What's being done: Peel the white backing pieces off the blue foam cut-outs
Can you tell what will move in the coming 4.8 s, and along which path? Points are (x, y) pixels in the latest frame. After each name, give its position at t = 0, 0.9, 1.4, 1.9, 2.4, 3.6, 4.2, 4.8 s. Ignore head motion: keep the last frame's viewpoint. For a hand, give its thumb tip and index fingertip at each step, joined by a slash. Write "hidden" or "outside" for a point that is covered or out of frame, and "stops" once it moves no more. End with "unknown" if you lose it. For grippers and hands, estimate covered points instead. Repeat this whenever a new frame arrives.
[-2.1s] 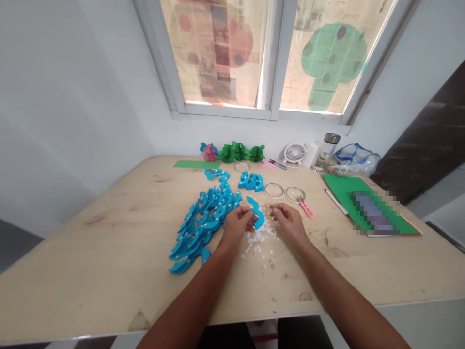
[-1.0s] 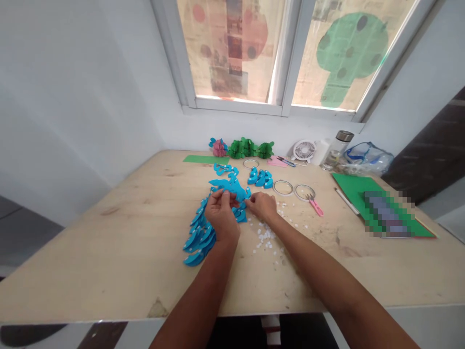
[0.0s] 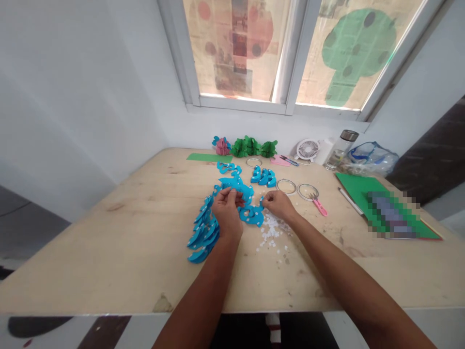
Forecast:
blue curved foam cut-out: (239, 187) (279, 216) (281, 222) (279, 212) (275, 209) stops
blue curved foam cut-out: (253, 214) (284, 212) (283, 218) (281, 215) (286, 204) (280, 209) stops
left hand: (236, 190)/(235, 190) (276, 216)/(275, 214) (281, 220)/(279, 221) (277, 211)/(275, 214) (274, 208)/(271, 209) (275, 210)/(275, 212) stops
right hand: (265, 203)/(264, 206) (287, 208)/(288, 211) (286, 211)/(288, 214) (283, 207)/(283, 211) (287, 199)/(288, 204) (281, 205)/(282, 211) stops

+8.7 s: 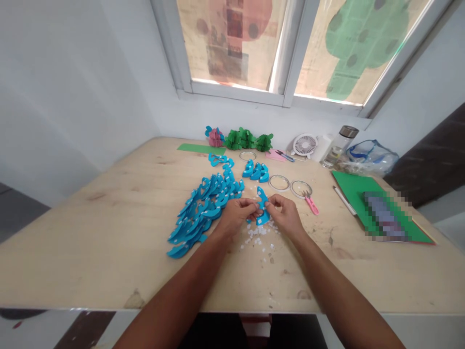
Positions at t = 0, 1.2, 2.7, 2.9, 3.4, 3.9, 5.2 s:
blue curved foam cut-out: (263, 207) (267, 213) (265, 213) (265, 212) (267, 214) stops
blue curved foam cut-out: (264, 208) (268, 214) (266, 214) (266, 213) (268, 215) stops
left hand: (262, 206)/(260, 209) (267, 211)/(266, 215) (262, 212)/(263, 217) (262, 213)/(262, 217) (264, 214)/(265, 217) stops
right hand: (268, 205)/(268, 211) (269, 200)/(270, 200) stops

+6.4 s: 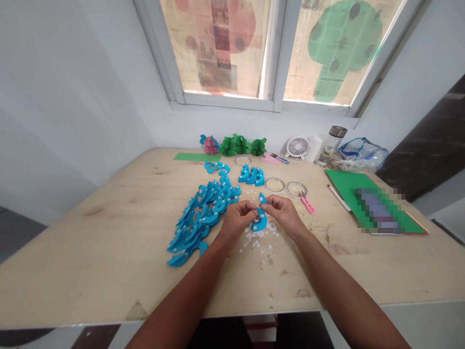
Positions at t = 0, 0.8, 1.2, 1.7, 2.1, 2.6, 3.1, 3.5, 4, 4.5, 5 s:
blue curved foam cut-out: (262, 214) (264, 216) (266, 218) (266, 218) (259, 208) (258, 207) (257, 205) (257, 206) (260, 202) stops
blue curved foam cut-out: (262, 215) (265, 216) (267, 219) (267, 219) (259, 209) (258, 208) (258, 206) (258, 207) (260, 203) stops
left hand: (259, 213)/(259, 215) (261, 216)/(261, 218) (264, 219)/(264, 222) (264, 217)/(264, 220) (257, 208)/(256, 209) (256, 206)/(254, 208) (256, 206)/(254, 208) (255, 205)/(253, 209) (256, 204)/(256, 203) (263, 211)/(259, 208) (263, 212)/(260, 208)
right hand: (261, 206)/(264, 210) (264, 203)/(265, 207) (266, 202)/(266, 206) (268, 199)/(266, 203) (262, 205)/(263, 212) (264, 200)/(265, 215) (263, 202)/(265, 216) (262, 204)/(262, 212) (264, 200)/(266, 210) stops

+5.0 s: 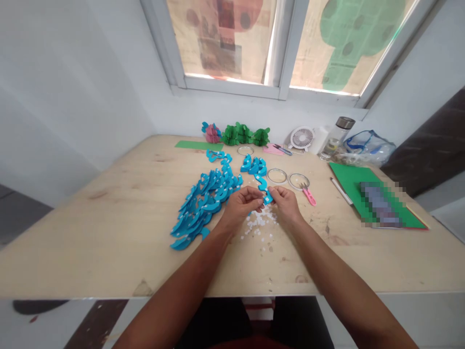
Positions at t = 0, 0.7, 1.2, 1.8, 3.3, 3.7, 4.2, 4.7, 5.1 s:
blue curved foam cut-out: (264, 191) (263, 192) (263, 193) (264, 188) (265, 188) (264, 188) (255, 195) (253, 199) (258, 204)
blue curved foam cut-out: (265, 192) (263, 193) (263, 194) (265, 189) (266, 189) (265, 189) (255, 196) (253, 200) (259, 205)
left hand: (265, 201)/(262, 198) (263, 202)/(266, 200) (262, 204)/(263, 202) (270, 202)/(262, 202) (267, 197)/(265, 201) (265, 197)/(264, 201) (256, 194)/(254, 194) (254, 191)/(250, 192) (260, 196)/(257, 195)
right hand: (269, 188)/(271, 199) (268, 191)/(270, 201) (268, 189)/(270, 200) (268, 191)/(266, 198) (271, 191)/(267, 196) (268, 191)/(266, 195) (261, 197)/(259, 200) (257, 202)/(257, 208) (261, 199)/(261, 202)

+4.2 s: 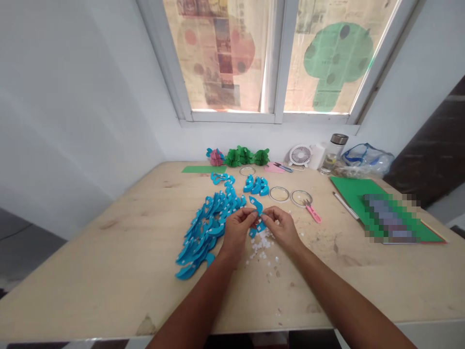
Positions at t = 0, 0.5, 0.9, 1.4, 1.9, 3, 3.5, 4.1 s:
blue curved foam cut-out: (258, 215) (256, 220) (262, 225) (260, 223) (260, 227) (261, 228) (261, 228) (263, 222)
blue curved foam cut-out: (259, 216) (257, 221) (262, 226) (261, 224) (261, 228) (262, 229) (261, 229) (264, 222)
left hand: (259, 214)/(258, 215) (257, 211)/(253, 213) (263, 217)/(260, 215) (262, 216)/(260, 216) (262, 217)/(264, 219) stops

